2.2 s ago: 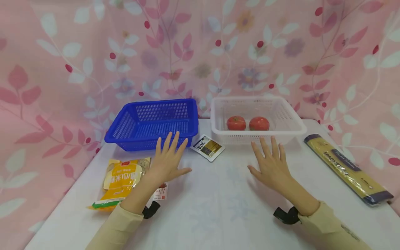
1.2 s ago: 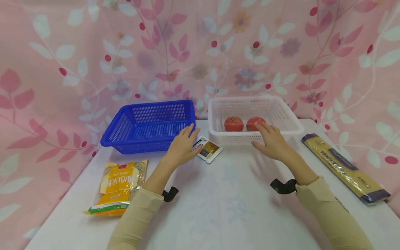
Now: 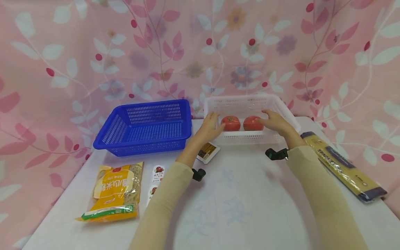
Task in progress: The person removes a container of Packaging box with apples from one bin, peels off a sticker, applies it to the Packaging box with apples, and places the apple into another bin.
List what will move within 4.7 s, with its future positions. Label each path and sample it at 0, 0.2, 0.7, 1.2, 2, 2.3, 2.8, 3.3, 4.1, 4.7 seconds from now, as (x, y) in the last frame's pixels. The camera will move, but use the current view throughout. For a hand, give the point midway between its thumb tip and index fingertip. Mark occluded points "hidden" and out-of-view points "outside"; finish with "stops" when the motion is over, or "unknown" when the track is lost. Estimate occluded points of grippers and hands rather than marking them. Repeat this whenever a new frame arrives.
clear plastic box with two red fruits: (242, 122) (242, 122) (242, 122) (242, 121) (242, 121) (242, 121) (243, 119) (243, 116) (244, 109) (241, 110)
left hand: (221, 118) (225, 117) (229, 117) (229, 118) (230, 119) (230, 119) (231, 118) (231, 115) (232, 109) (226, 112)
right hand: (259, 115) (259, 114) (259, 114) (258, 114) (257, 115) (256, 115) (256, 114) (257, 110) (260, 103) (258, 103)

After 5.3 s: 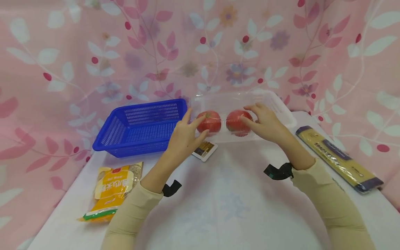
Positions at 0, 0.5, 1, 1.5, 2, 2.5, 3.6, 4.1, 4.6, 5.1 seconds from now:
clear plastic box with two red fruits: (224, 115) (217, 128) (210, 144) (208, 162) (207, 170) (208, 173) stops
left hand: (206, 124) (197, 142) (190, 162) (186, 181) (186, 191) (186, 193) (177, 198) (160, 191) (151, 180) (157, 184)
right hand: (242, 114) (236, 128) (231, 148) (228, 167) (228, 176) (228, 179) (226, 180) (220, 172) (205, 187) (200, 193)

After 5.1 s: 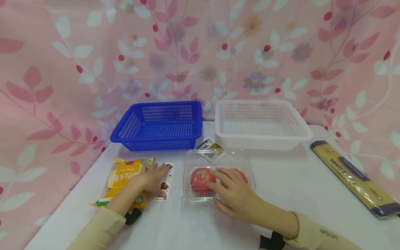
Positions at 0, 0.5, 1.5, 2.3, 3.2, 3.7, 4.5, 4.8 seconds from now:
white sticker with fruit picture: (169, 169) (167, 172) (179, 154) (210, 172) (219, 158) (222, 158) (225, 154) (225, 153)
white sticker backing strip: (165, 183) (164, 182) (170, 157) (202, 170) (216, 170) (216, 177) (204, 176) (196, 173)
left hand: (167, 181) (167, 177) (179, 159) (207, 178) (209, 186) (206, 185) (193, 185) (186, 181)
right hand: (209, 193) (206, 193) (204, 178) (211, 175) (225, 170) (229, 168) (235, 159) (234, 158)

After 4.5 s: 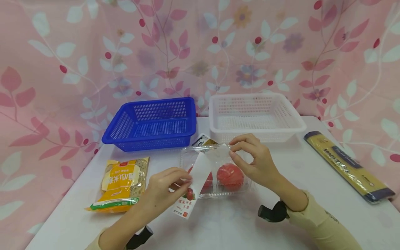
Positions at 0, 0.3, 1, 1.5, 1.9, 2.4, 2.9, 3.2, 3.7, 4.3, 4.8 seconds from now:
white sticker with fruit picture: (220, 151) (219, 151) (220, 152) (219, 152) (220, 151) (218, 151) (213, 150) (211, 151) (212, 155) (213, 160) (212, 162)
white sticker backing strip: (194, 183) (184, 182) (155, 172) (153, 176) (155, 177) (160, 173) stops
left hand: (189, 184) (182, 181) (154, 166) (155, 171) (156, 175) (159, 177) (167, 167) (178, 165) (190, 163) (200, 160) (209, 162)
right hand: (230, 156) (229, 155) (231, 155) (231, 155) (231, 153) (227, 153) (219, 152) (217, 154) (217, 164) (216, 168) (216, 169)

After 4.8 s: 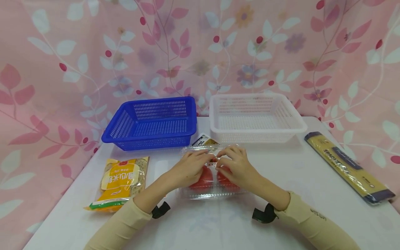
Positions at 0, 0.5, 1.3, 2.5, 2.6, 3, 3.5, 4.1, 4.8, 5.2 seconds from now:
left hand: (209, 162) (210, 166) (206, 176) (217, 180) (217, 180) (211, 182) (208, 184) (196, 178) (181, 173) (182, 172)
right hand: (216, 169) (217, 172) (220, 177) (210, 174) (210, 174) (213, 178) (215, 184) (218, 174) (236, 164) (235, 170)

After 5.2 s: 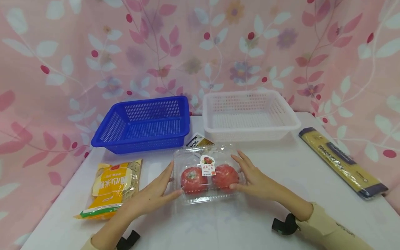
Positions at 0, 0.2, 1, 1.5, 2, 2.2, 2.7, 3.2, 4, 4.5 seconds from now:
clear plastic box with two red fruits: (209, 174) (209, 174) (208, 173) (206, 169) (199, 159) (196, 157) (187, 151) (175, 141) (154, 120) (150, 113)
white sticker with fruit picture: (208, 165) (207, 165) (207, 165) (206, 160) (199, 150) (195, 147) (186, 141) (173, 131) (153, 110) (148, 102)
left hand: (175, 175) (177, 176) (186, 181) (185, 178) (179, 167) (174, 163) (164, 158) (151, 148) (131, 125) (127, 115)
right hand: (230, 170) (229, 172) (225, 175) (223, 171) (218, 160) (216, 156) (208, 150) (193, 138) (172, 115) (164, 106)

